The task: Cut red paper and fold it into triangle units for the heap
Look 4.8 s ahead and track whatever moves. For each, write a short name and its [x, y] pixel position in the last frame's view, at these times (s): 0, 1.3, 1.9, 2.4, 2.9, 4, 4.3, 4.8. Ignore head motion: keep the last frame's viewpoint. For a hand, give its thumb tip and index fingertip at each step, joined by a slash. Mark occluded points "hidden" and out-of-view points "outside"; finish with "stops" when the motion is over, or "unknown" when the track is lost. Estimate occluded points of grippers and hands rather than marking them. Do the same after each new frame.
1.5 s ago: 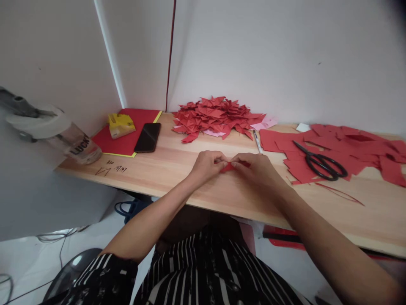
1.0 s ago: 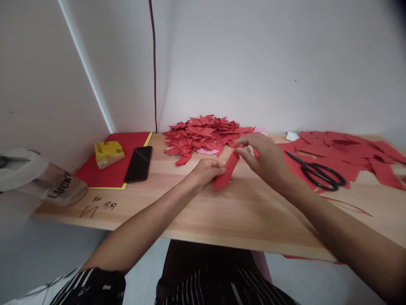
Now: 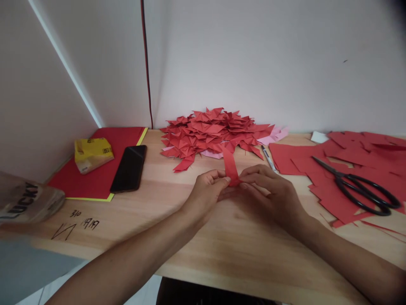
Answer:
folded red paper strip: [231, 167] [238, 171] [237, 173] [247, 179] [249, 176] [249, 174] [238, 166] [247, 174]
left hand: [233, 179]/[234, 178] [241, 191]/[244, 186] [240, 192]/[244, 187] [241, 197]/[239, 183] [249, 194]/[243, 183] [249, 187]/[245, 193] [240, 178]/[237, 188] [240, 185]/[237, 194]
right hand: [244, 183]/[238, 186] [242, 183]/[245, 192] [241, 184]/[244, 190] [241, 183]/[241, 186] [243, 178]/[245, 184] [245, 178]/[248, 187] [241, 185]/[245, 195] [241, 195]/[251, 200]

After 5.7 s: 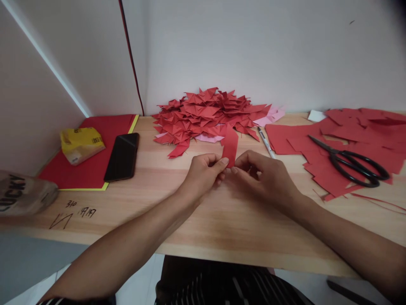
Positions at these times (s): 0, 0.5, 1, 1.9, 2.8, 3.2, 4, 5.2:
folded red paper strip: [230, 147] [227, 146] [227, 145] [230, 145] [238, 150] [240, 149] [252, 157] [249, 180]
left hand: [231, 160]/[229, 170] [231, 158]/[228, 167] [228, 157]/[228, 167] [233, 160]/[234, 168] [234, 168]/[231, 173] [239, 169]/[234, 175] [244, 176]/[239, 182] [237, 176]/[228, 184]
right hand: [233, 169]/[239, 173] [234, 165]/[235, 168] [232, 165]/[236, 168] [235, 163]/[241, 170] [232, 164]/[242, 170] [235, 163]/[235, 169] [238, 158]/[247, 173] [240, 166]/[245, 176]

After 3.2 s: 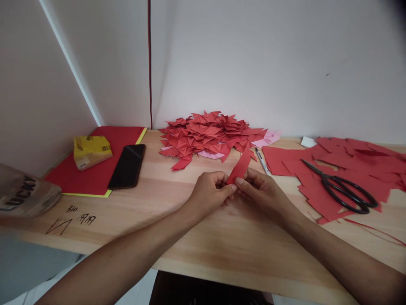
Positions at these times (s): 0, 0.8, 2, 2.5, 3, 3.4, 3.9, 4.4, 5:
folded red paper strip: [240, 168] [250, 176] [247, 197] [251, 205] [250, 199] [252, 205] [243, 186] [243, 181] [242, 182]
left hand: [238, 186]/[233, 192] [242, 193]/[238, 199] [236, 193]/[228, 200] [238, 195]/[230, 206] [237, 192]/[231, 201] [237, 192]/[232, 205] [235, 186]/[228, 196] [236, 188]/[237, 176] [242, 181]/[229, 167]
right hand: [234, 180]/[235, 186] [238, 175]/[246, 190] [239, 183]/[244, 193] [235, 185]/[245, 197] [237, 185]/[247, 196] [238, 199]/[252, 202] [245, 191]/[255, 196] [248, 190]/[252, 192] [246, 190]/[249, 191]

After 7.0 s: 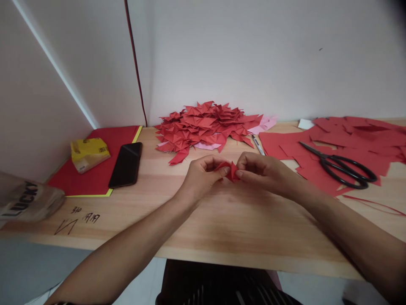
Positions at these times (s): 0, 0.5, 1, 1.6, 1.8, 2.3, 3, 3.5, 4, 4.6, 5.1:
left hand: [234, 169]/[229, 167] [221, 170]/[223, 155] [230, 181]/[229, 184] [229, 185]/[231, 189] [230, 183]/[230, 188] [231, 179]/[229, 184] [229, 181]/[227, 185] [231, 189]/[236, 187] [237, 196]/[240, 186] [237, 196]/[239, 190] [233, 197]/[239, 191]
right hand: [235, 172]/[242, 176] [235, 174]/[236, 177] [238, 176]/[235, 181] [238, 178]/[237, 184] [236, 177]/[238, 183] [235, 174]/[236, 178] [235, 171]/[236, 177] [241, 167]/[242, 174] stops

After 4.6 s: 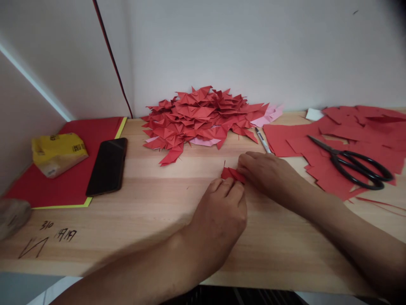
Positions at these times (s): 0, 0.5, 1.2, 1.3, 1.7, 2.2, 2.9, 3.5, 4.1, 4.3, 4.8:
folded red paper strip: [232, 174] [232, 174] [229, 171] [227, 171] [225, 169] [226, 171] [229, 172] [228, 170] [227, 172] stops
left hand: [240, 203]/[242, 194] [235, 204]/[241, 196] [242, 202]/[248, 188] [240, 201]/[247, 186] [239, 201]/[244, 180] [243, 205]/[240, 180] [242, 206]/[242, 180] [245, 206]/[241, 182] [248, 211]/[242, 185] [246, 211]/[241, 188] [245, 206]/[242, 194]
right hand: [243, 166]/[245, 174] [246, 167]/[246, 176] [245, 168]/[244, 177] [246, 168]/[245, 176] [243, 166]/[242, 172] [239, 166]/[241, 170] [256, 173]/[234, 172] [262, 187]/[241, 179] [264, 191]/[244, 178] [263, 197]/[244, 183] [259, 194]/[241, 177]

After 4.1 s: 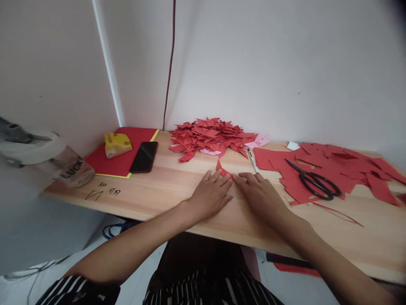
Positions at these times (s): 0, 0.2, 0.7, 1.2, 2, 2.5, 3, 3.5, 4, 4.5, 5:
left hand: [233, 196]/[232, 181] [231, 195]/[231, 183] [230, 191]/[231, 186] [223, 188]/[228, 179] [236, 197]/[231, 177] [230, 190]/[229, 177] [226, 187]/[229, 179] [227, 187]/[229, 179] [224, 188]/[225, 176] [225, 188]/[225, 177] [222, 185]/[226, 179]
right hand: [246, 187]/[234, 178] [245, 190]/[234, 182] [242, 188]/[232, 177] [243, 191]/[232, 180] [240, 192]/[231, 180] [240, 191]/[229, 180] [235, 190]/[229, 181] [238, 191]/[230, 181] [232, 181]/[224, 173] [238, 187]/[227, 177] [227, 179]/[224, 175]

